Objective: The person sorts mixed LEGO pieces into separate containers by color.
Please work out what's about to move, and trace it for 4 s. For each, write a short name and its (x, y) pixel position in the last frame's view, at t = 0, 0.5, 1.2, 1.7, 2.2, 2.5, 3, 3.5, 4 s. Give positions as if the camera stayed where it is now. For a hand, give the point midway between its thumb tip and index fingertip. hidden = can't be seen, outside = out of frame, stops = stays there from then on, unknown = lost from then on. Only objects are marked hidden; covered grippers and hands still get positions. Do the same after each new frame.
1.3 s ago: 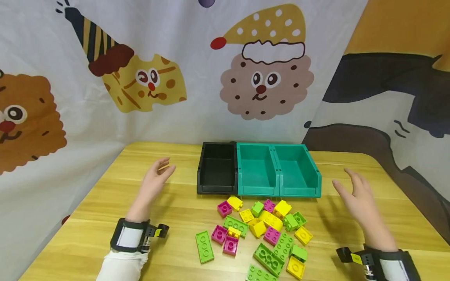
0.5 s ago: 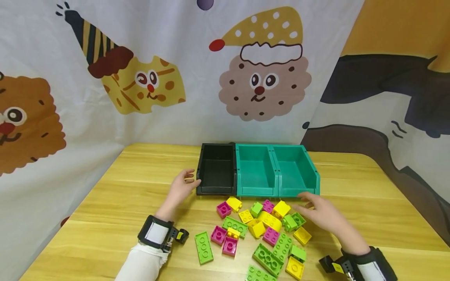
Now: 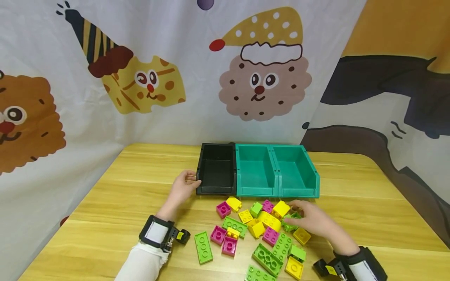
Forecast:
flat green square LEGO plate: (297, 217) (296, 217) (297, 217) (297, 219) (298, 210) (303, 194) (299, 178) (288, 178) (288, 181)
right hand: (288, 214) (287, 217) (289, 222) (294, 218) (299, 206) (305, 191) (303, 175) (291, 173) (290, 177)

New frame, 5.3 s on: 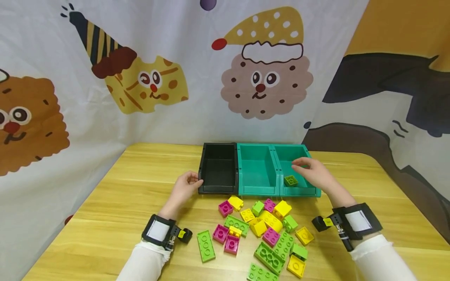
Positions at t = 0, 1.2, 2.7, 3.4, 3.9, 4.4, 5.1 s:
flat yellow square LEGO plate: (304, 235) (304, 235) (302, 232) (304, 214) (303, 200) (284, 173) (255, 171)
right hand: (295, 165) (305, 200) (302, 236) (304, 219) (302, 201) (283, 175) (254, 173)

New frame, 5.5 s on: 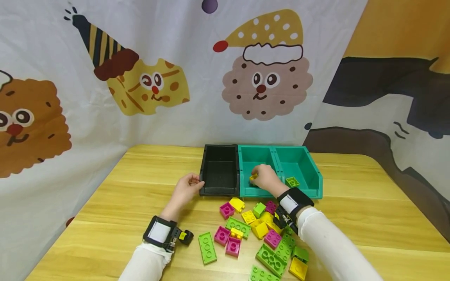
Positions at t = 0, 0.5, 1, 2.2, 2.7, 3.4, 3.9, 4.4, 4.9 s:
small green LEGO brick: (291, 227) (291, 227) (291, 227) (291, 227) (291, 227) (291, 227) (291, 225) (294, 223) (296, 217)
right hand: (254, 178) (254, 180) (252, 177) (284, 191) (295, 199) (292, 220) (293, 227) (299, 226) (303, 219)

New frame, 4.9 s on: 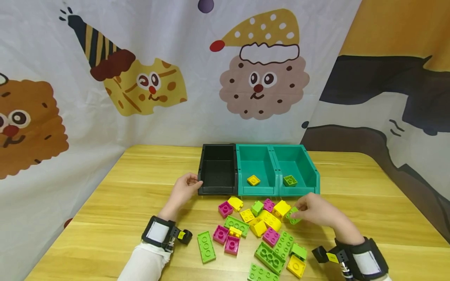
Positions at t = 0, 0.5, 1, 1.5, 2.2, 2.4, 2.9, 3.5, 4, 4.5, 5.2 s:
small green LEGO brick: (293, 215) (296, 204) (297, 174) (290, 167) (287, 170) stops
right hand: (300, 217) (302, 206) (301, 175) (295, 169) (290, 172) (289, 172) (289, 168) (291, 163) (300, 171) (302, 175) (280, 208)

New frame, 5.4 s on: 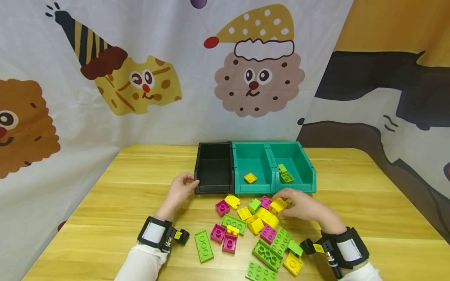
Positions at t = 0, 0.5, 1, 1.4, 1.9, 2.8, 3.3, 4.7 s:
yellow square LEGO brick: (278, 205) (279, 206) (280, 206) (280, 205) (279, 199) (268, 164) (255, 164) (247, 168)
right hand: (278, 208) (277, 210) (277, 209) (279, 207) (281, 199) (270, 164) (255, 166) (247, 163)

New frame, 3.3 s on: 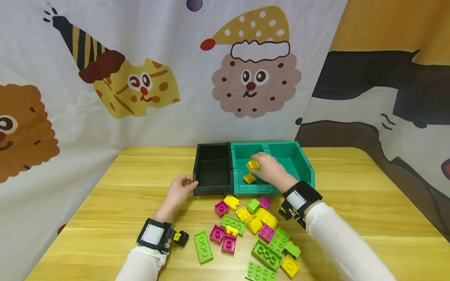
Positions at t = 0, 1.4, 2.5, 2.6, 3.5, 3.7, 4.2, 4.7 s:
right hand: (253, 166) (245, 163) (265, 175) (267, 177) (274, 202) (277, 220) (285, 246) (285, 244)

